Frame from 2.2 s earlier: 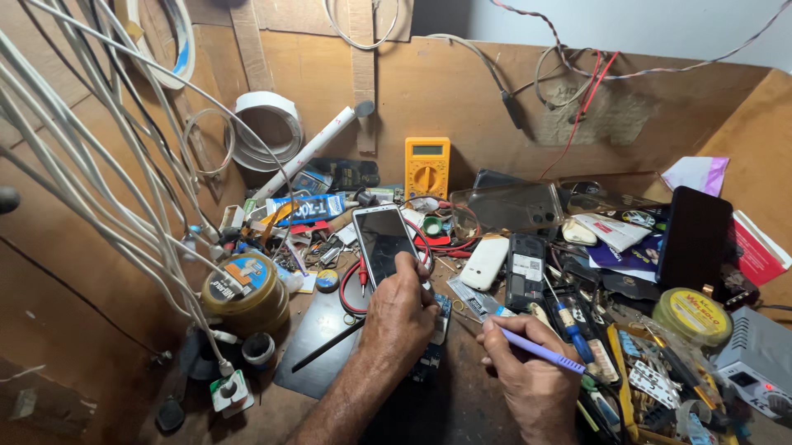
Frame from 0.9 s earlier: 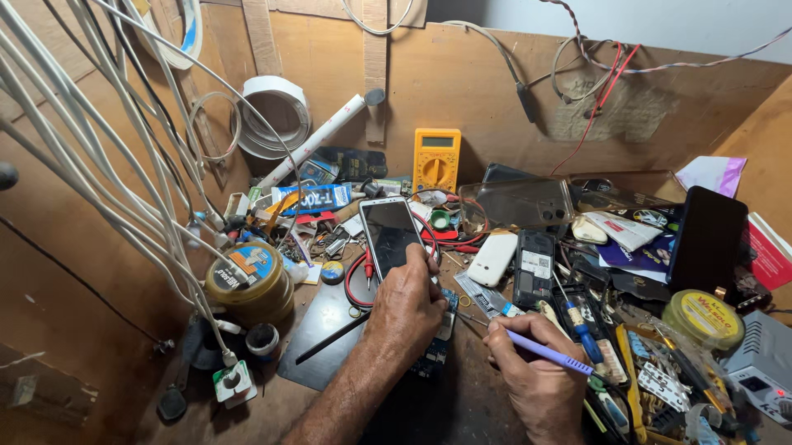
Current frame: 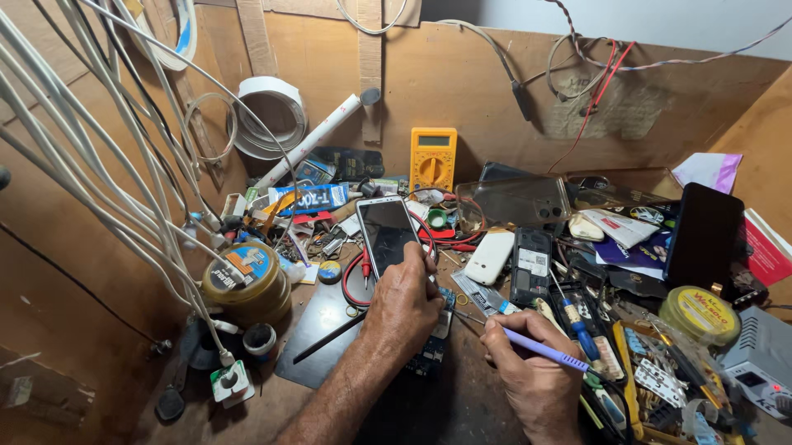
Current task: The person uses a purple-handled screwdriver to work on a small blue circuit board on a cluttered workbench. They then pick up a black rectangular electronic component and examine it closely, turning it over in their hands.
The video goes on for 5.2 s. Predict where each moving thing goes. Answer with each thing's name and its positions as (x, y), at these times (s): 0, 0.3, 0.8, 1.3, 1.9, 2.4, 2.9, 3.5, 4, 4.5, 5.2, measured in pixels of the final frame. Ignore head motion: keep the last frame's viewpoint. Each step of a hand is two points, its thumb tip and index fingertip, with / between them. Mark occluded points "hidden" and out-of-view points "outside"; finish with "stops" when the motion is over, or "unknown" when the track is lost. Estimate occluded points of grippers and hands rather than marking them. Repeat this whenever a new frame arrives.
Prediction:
purple-handled tool (soldering iron): (531, 345) (531, 344) (530, 344) (533, 345) (533, 343) (532, 343) (533, 343) (532, 343) (534, 338) (520, 335) (486, 320)
right hand: (488, 325)/(488, 326) (490, 324)/(490, 325) (487, 326)/(487, 326) (491, 324)/(491, 325) (491, 322)/(491, 321) (491, 324)/(491, 323) (490, 323)/(490, 326) (490, 323)/(491, 325) (497, 315)/(498, 308) (487, 308)/(483, 289) (459, 309)/(460, 295)

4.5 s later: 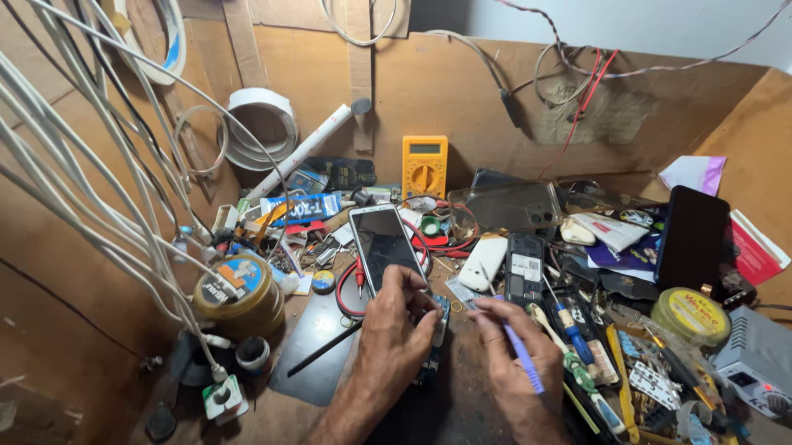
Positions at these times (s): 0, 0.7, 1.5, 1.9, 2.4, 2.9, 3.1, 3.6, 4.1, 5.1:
purple-handled tool (soldering iron): (515, 342) (481, 328) (486, 326) (484, 326) (487, 323) (515, 323) (517, 322) (518, 322) (520, 323) (531, 350)
right hand: (482, 316)/(477, 297) (453, 317)/(454, 304) (455, 314)/(458, 302) (454, 316)/(458, 305) (459, 313)/(464, 302) (482, 301)/(492, 296) (486, 300)/(495, 294) (488, 299)/(493, 294) (496, 296)/(494, 289) (492, 331)/(492, 332)

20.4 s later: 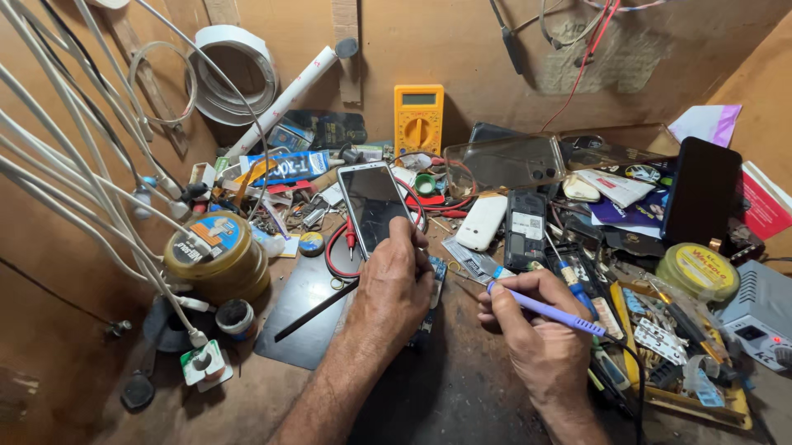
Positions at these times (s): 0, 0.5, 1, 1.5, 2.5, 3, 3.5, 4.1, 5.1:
purple-handled tool (soldering iron): (540, 308) (536, 308) (546, 309) (566, 306) (539, 312) (538, 312) (538, 315) (532, 318) (553, 312)
small blue circuit board: (431, 299) (431, 300) (432, 301) (431, 296) (412, 290) (404, 289) stops
left hand: (426, 269)/(415, 245) (426, 268)/(415, 241) (425, 269)/(416, 244) (426, 267)/(418, 244) (419, 317)/(399, 275) (447, 341)/(433, 292) (445, 347)/(435, 294) (449, 347)/(439, 309) (453, 343)/(447, 297)
right hand: (498, 285)/(497, 284) (496, 287)/(495, 288) (503, 286)/(503, 284) (527, 276)/(530, 275) (501, 290)/(503, 292) (499, 290)/(501, 290) (500, 293)/(501, 294) (493, 301)/(492, 303) (514, 287)/(513, 288)

